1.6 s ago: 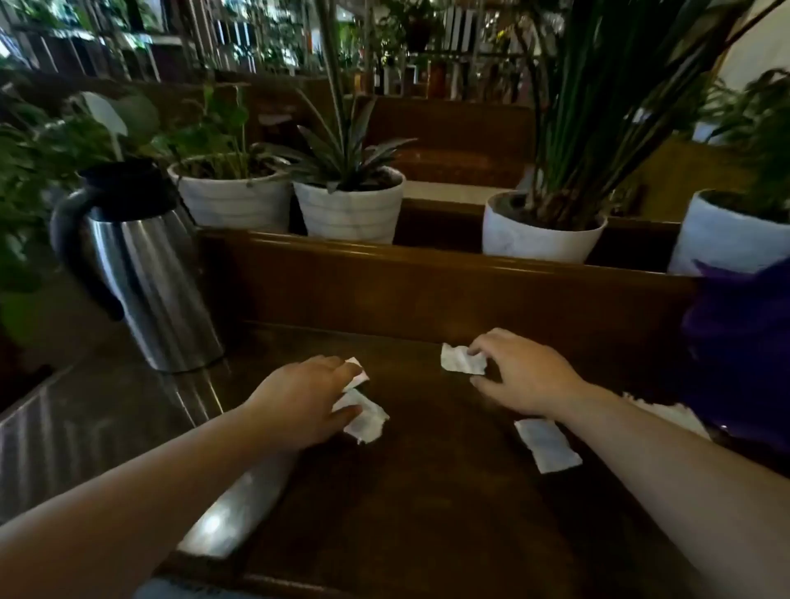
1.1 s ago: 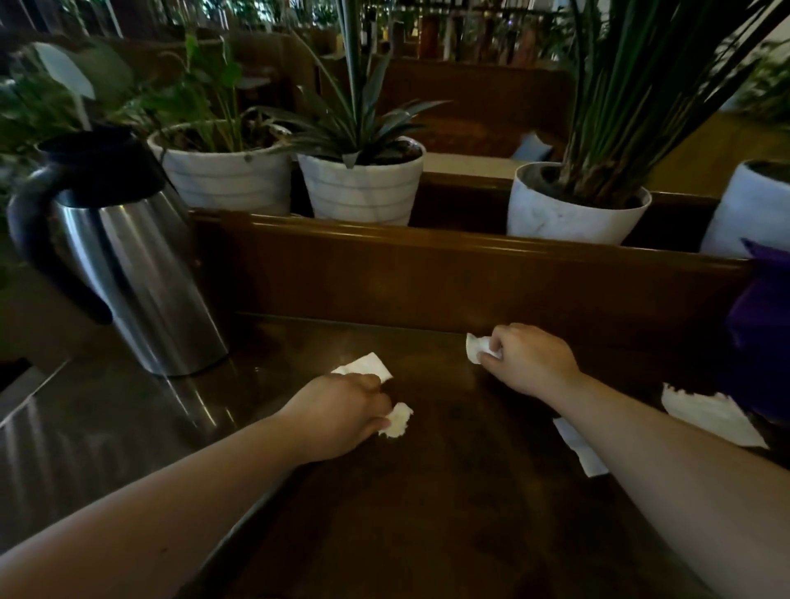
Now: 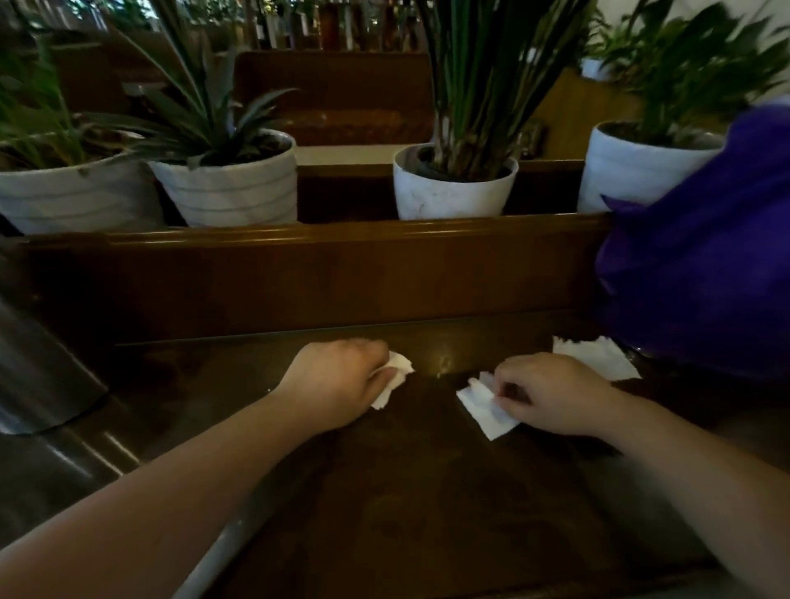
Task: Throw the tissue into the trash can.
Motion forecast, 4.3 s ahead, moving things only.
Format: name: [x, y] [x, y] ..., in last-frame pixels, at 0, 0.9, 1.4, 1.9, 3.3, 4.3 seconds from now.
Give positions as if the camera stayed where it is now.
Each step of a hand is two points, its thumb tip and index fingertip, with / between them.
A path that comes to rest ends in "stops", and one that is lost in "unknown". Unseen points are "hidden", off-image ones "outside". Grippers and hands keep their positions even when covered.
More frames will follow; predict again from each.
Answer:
crumpled white tissue: [393, 377] [542, 357] [566, 369] [691, 549] outside outside
small white tissue: [483, 387] [581, 354] [594, 374] outside outside hidden
left hand: [399, 363]/[390, 364] [543, 344]/[528, 345] [564, 355]/[546, 357] [697, 526]/[652, 516] outside outside
right hand: [493, 404]/[499, 405] [593, 349]/[587, 341] [601, 371]/[596, 367] outside outside outside

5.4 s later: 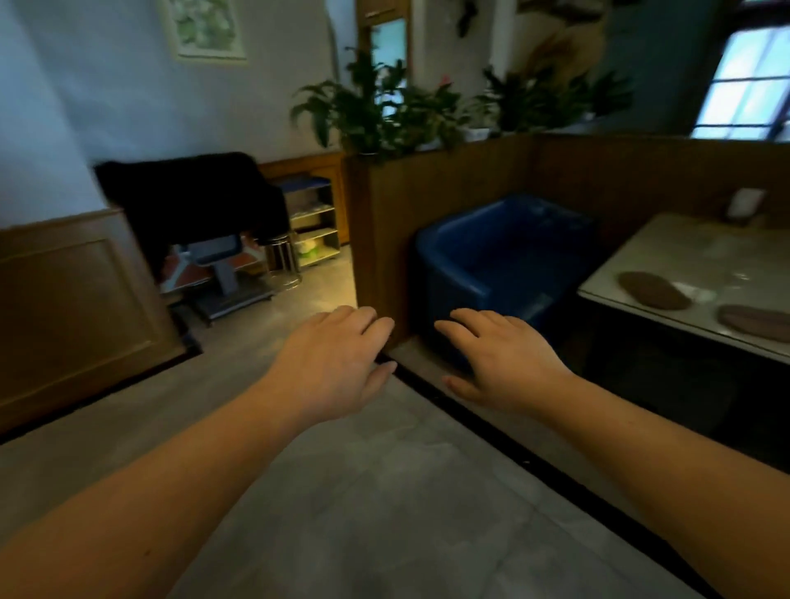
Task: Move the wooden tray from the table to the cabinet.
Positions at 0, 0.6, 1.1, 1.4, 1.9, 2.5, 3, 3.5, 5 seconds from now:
plain brown wooden tray: [653, 290] [653, 290] [653, 290] [653, 290] [653, 290] [653, 290] [653, 290] [651, 290] [777, 317]
left hand: [403, 359]/[398, 317] [667, 317]/[661, 286] [671, 259]/[673, 244] [699, 250]/[698, 241] [715, 255]/[712, 239] [654, 261]/[644, 259] [630, 263]/[621, 265] [632, 273]/[627, 274] [724, 304]/[713, 309]
right hand: [437, 376]/[433, 314] [725, 328]/[728, 286] [720, 290]/[738, 269] [753, 280]/[775, 264] [782, 294]/outside [720, 287]/[727, 292] [692, 293]/[699, 302] [681, 298]/[684, 303] outside

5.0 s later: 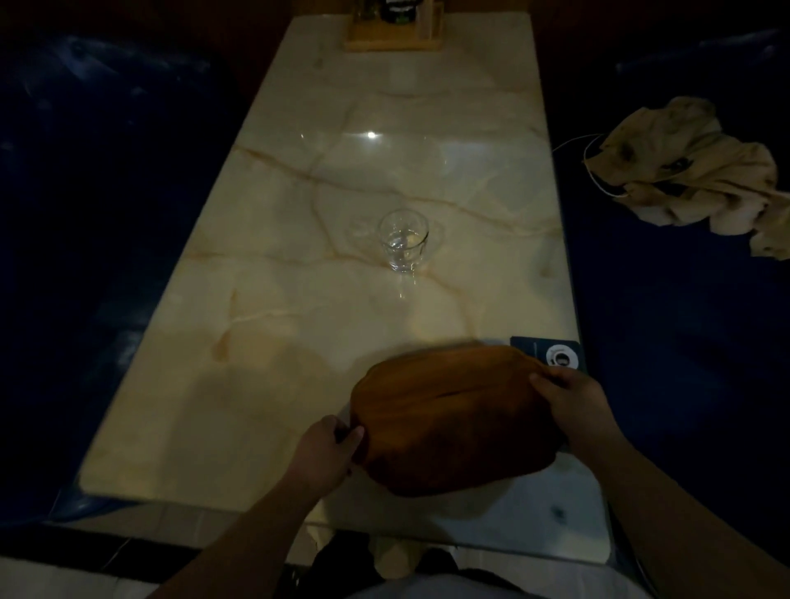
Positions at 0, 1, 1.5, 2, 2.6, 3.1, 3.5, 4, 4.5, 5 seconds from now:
plain brown wooden tray: [454, 417] [462, 422] [460, 423] [456, 421] [303, 403] outside hidden hidden hidden hidden
left hand: [362, 425]/[347, 443] [372, 443]/[371, 449] [373, 423]/[360, 439] [366, 424]/[368, 424] [146, 433]/[167, 424] unknown
right hand: [530, 373]/[527, 369] [544, 393]/[537, 376] [547, 406]/[539, 410] [547, 403]/[538, 413] [420, 352]/[407, 350] outside unknown

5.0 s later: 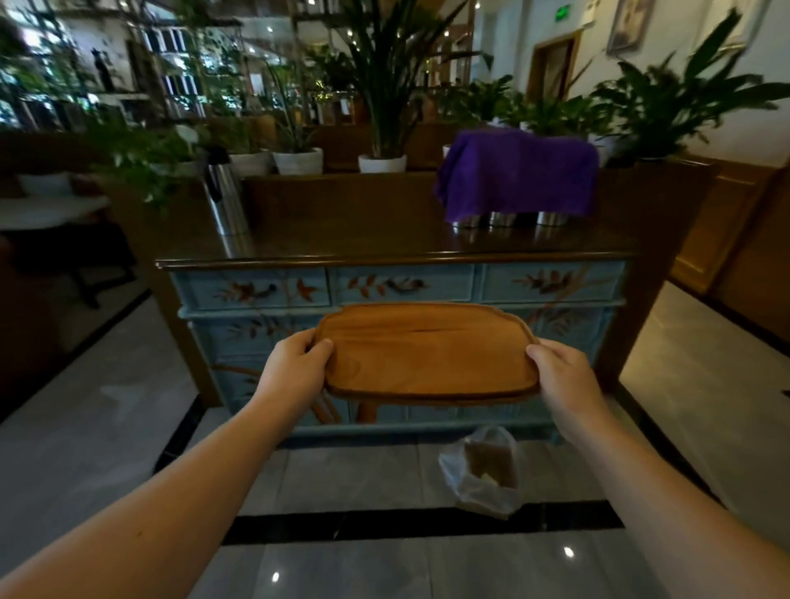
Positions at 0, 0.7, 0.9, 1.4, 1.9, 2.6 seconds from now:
plain brown wooden tray: [427, 351] [398, 235] [388, 229] [365, 224] stops
left hand: [331, 336]/[346, 338] [344, 232]/[354, 232] [338, 229]/[347, 227] [327, 221]/[326, 222] stops
right hand: [529, 344]/[514, 364] [449, 225]/[437, 227] [427, 219]/[423, 223] [395, 217]/[403, 219] [389, 222]/[399, 227] [393, 221]/[401, 220]

